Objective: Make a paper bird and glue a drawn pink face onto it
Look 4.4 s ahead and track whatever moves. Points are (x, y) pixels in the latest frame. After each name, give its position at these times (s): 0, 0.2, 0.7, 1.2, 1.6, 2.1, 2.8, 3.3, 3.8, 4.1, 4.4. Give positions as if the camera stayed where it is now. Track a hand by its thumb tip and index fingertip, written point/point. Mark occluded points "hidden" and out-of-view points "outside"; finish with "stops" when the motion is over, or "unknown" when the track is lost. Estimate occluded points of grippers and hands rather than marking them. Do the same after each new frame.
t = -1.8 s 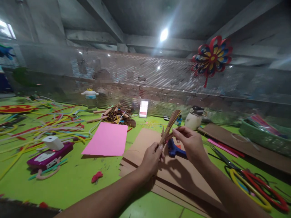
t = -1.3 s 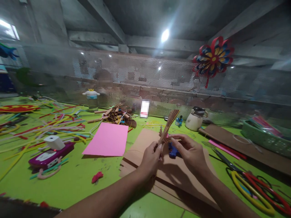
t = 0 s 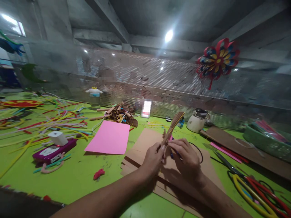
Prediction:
brown paper bird with pink face: (166, 140) (165, 140) (166, 139) (165, 138) (165, 138) (164, 138) (164, 137) (166, 135) (167, 135) (167, 136) (164, 133)
left hand: (168, 146)/(166, 153) (168, 146)/(166, 151) (169, 146)/(168, 150) (167, 146)/(167, 151) (167, 146)/(167, 150) (168, 146)/(168, 149) (167, 145)/(165, 150) (167, 143)/(164, 145) (167, 141)/(167, 145) (168, 141)/(168, 144) (166, 140)/(165, 143)
right hand: (171, 152)/(167, 147) (171, 152)/(166, 147) (170, 150)/(165, 147) (171, 150)/(165, 145) (170, 150)/(164, 144) (168, 150)/(165, 145) (169, 151)/(164, 144) (181, 141)/(179, 137) (186, 132)/(185, 131) (182, 138)/(179, 137) (173, 143)/(170, 140)

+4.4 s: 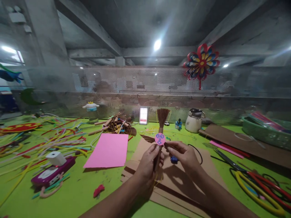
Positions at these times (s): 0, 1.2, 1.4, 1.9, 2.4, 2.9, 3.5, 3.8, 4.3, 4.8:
brown paper bird with pink face: (160, 140) (150, 135) (152, 135) (149, 131) (147, 130) (144, 130) (147, 131) (160, 138) (174, 152) (173, 150)
left hand: (162, 146)/(162, 149) (154, 140)/(156, 143) (156, 140)/(156, 145) (153, 136)/(154, 140) (151, 135)/(153, 139) (149, 134)/(150, 140) (150, 135)/(150, 140) (164, 144)/(161, 147) (174, 159)/(173, 160) (170, 158)/(170, 160)
right hand: (169, 148)/(166, 146) (153, 164)/(152, 167) (153, 164)/(155, 169) (150, 168)/(154, 175) (152, 177)/(150, 171) (149, 179)/(154, 195) (160, 157)/(160, 161) (183, 134)/(181, 138) (197, 126)/(192, 131) (194, 133)/(194, 129)

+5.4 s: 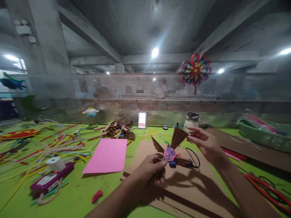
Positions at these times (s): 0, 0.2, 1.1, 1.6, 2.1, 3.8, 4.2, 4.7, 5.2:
brown paper bird with pink face: (170, 154) (170, 155) (167, 151) (170, 154) (149, 138) hidden hidden hidden hidden
left hand: (168, 162)/(169, 162) (168, 163)/(170, 164) (167, 159)/(167, 161) (170, 162)/(169, 164) (152, 142)/(152, 145) (117, 118)/(114, 118) (155, 177)/(156, 167) (155, 191)/(156, 174) (154, 192)/(155, 174)
right hand: (189, 138)/(188, 129) (189, 138)/(189, 129) (192, 134)/(190, 131) (186, 133)/(185, 143) (169, 148)/(167, 153) (155, 180)/(153, 184) (194, 155)/(193, 158) (208, 164)/(209, 166) (183, 159)/(183, 158)

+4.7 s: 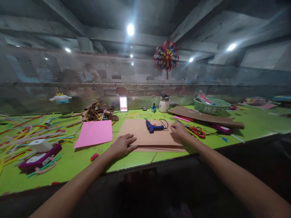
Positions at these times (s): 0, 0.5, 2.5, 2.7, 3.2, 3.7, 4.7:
blue hot glue gun: (153, 127) (153, 127) (153, 127) (153, 127) (145, 125) (187, 100) (168, 119)
left hand: (137, 147)/(137, 139) (136, 147)/(136, 139) (137, 148)/(137, 141) (137, 147)/(137, 141) (139, 143)/(137, 143) (137, 143)/(136, 143) (147, 147)/(142, 147)
right hand: (171, 126)/(171, 128) (156, 127)/(156, 127) (150, 103)/(152, 102) (151, 116)/(152, 118) (151, 129)/(151, 129) (189, 105)/(189, 104) (172, 122)/(173, 120)

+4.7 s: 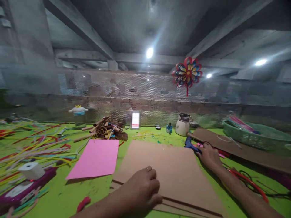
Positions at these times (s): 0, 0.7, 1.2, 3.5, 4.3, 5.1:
blue hot glue gun: (191, 146) (191, 147) (191, 146) (198, 152) stops
left hand: (164, 199)/(156, 197) (155, 187)/(154, 192) (159, 194)/(155, 196) (150, 184)/(157, 182) stops

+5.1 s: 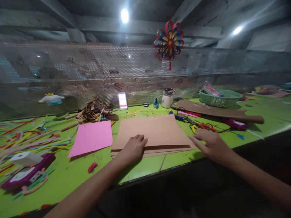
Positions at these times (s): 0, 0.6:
right hand: (189, 139)/(192, 146) (180, 148)/(178, 146)

